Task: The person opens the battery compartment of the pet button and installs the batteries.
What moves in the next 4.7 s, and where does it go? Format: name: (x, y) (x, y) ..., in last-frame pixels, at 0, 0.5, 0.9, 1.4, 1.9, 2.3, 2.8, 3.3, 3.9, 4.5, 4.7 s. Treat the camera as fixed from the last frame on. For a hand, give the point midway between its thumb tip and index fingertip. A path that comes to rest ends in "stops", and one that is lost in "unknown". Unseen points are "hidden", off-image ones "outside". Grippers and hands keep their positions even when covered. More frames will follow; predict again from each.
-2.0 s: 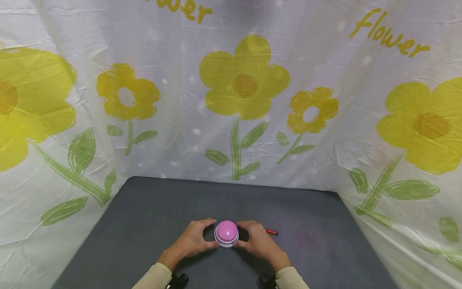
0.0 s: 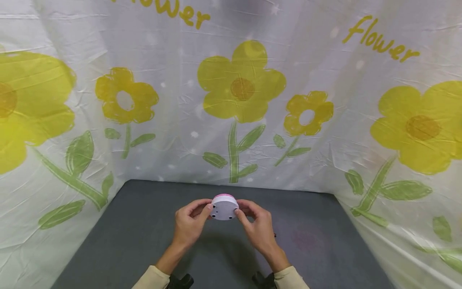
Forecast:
pink and white pet button: (224, 207) (222, 212) (222, 223) (220, 237) (220, 238) (220, 239) (217, 240) (216, 242) (219, 240) stops
white battery cover: hidden (223, 205) (222, 216) (221, 229) (221, 231) (220, 231) (217, 231) (216, 232) (219, 231) (272, 220) (284, 230)
left hand: (209, 204) (208, 208) (208, 221) (206, 234) (206, 237) stops
right hand: (231, 207) (228, 209) (227, 221) (225, 235) (225, 237) (226, 228) (216, 230) (215, 230) (218, 225) (268, 218) (279, 226)

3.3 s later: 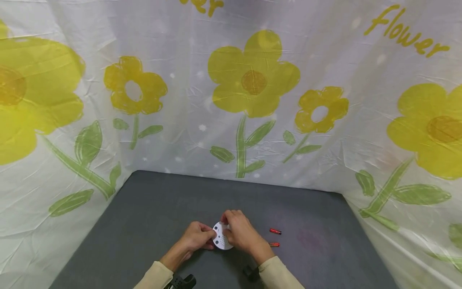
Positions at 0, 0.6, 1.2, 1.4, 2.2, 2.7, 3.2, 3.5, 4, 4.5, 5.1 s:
white battery cover: (222, 228) (226, 228) (279, 220) (291, 229) (296, 247) stops
red battery: (275, 231) (275, 231) (275, 231) (275, 231) (275, 231) (275, 231) (273, 231) (272, 232) (270, 223) (247, 218) (227, 226)
right hand: (220, 226) (224, 220) (275, 215) (285, 224) (291, 242) (281, 228) (271, 230) (270, 232) (265, 224) (244, 219) (224, 226)

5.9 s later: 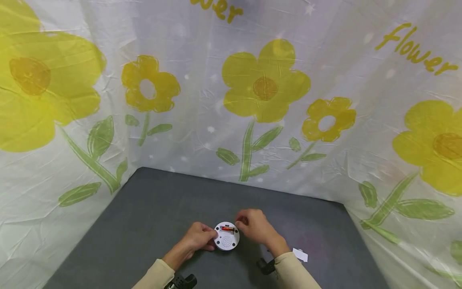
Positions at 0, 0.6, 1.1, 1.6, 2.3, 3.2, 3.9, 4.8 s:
red battery: (274, 250) (274, 250) (274, 250) (274, 250) hidden hidden (252, 227) (227, 224)
right hand: (232, 223) (228, 229) (230, 228) (252, 226) (268, 245) (267, 244) (249, 228) (224, 223)

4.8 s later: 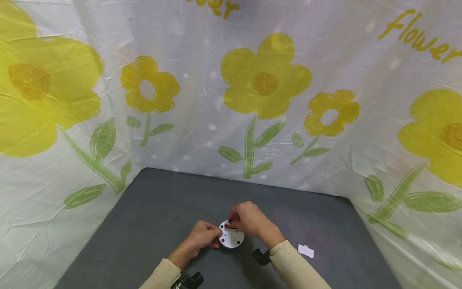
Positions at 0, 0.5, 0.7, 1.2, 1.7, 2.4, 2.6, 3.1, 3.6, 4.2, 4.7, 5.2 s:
right hand: (228, 221) (224, 225) (224, 226) (226, 227) (228, 223) (227, 228) (226, 225) (226, 226) (242, 221) (267, 227) (287, 238) (295, 243)

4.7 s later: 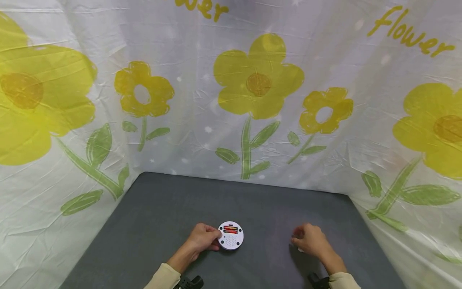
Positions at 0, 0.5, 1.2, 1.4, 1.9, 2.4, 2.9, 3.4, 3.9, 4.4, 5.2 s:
white battery cover: (301, 250) (301, 246) (302, 247) (303, 248) (302, 248) (297, 246) (290, 240) (281, 230) (270, 223) (261, 220) (245, 218)
right hand: (287, 237) (295, 242) (295, 245) (295, 246) (297, 248) (292, 246) (286, 240) (275, 230) (265, 222) (257, 219) (242, 217)

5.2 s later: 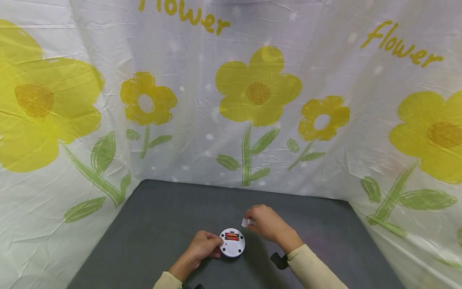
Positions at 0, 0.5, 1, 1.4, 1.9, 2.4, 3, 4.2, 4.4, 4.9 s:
white battery cover: (247, 222) (239, 223) (233, 225) (231, 228) (230, 232) stops
right hand: (243, 222) (235, 222) (230, 224) (228, 227) (225, 232) (226, 233) (226, 234) (229, 228) (228, 229) (232, 228)

